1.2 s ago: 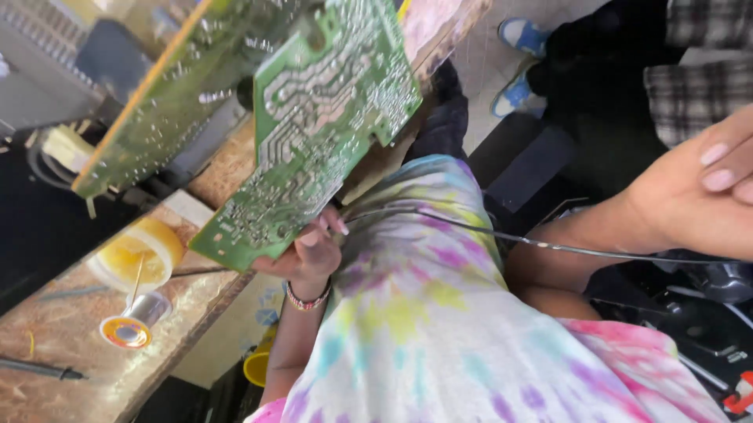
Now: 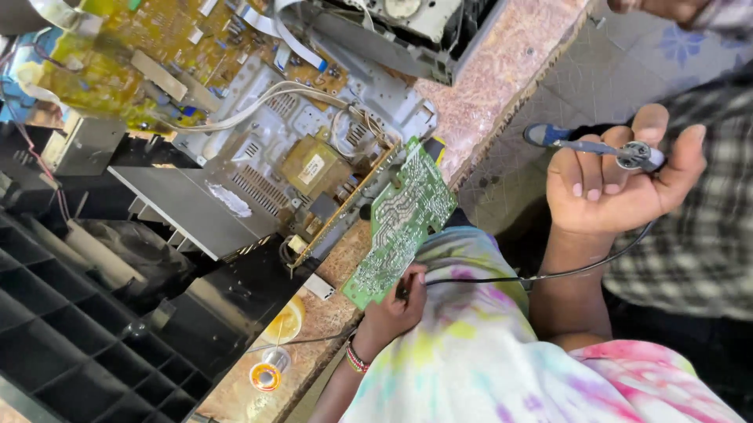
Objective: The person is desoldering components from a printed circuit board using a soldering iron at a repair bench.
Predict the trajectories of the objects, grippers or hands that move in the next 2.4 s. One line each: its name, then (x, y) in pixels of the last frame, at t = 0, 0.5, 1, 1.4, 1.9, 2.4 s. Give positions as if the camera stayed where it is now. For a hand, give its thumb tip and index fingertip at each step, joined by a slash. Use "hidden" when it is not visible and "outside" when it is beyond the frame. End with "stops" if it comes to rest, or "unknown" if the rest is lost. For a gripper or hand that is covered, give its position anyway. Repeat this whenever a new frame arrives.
green printed circuit board: (401, 223) (403, 225) (407, 229) (408, 230) (414, 218) (423, 208)
corded soldering iron: (629, 155) (587, 64) (601, 60) (596, 83) (593, 107) (608, 158)
left hand: (418, 280)/(419, 272) (411, 270)/(410, 266) (408, 267)/(407, 260) (402, 269)/(415, 273) (409, 275)/(402, 274) (419, 279)/(409, 277)
right hand: (696, 134)/(641, 150) outside/(595, 44) (649, 0)/(608, 42) (631, 49)/(605, 74) (636, 83)/(603, 96) (615, 139)/(621, 146)

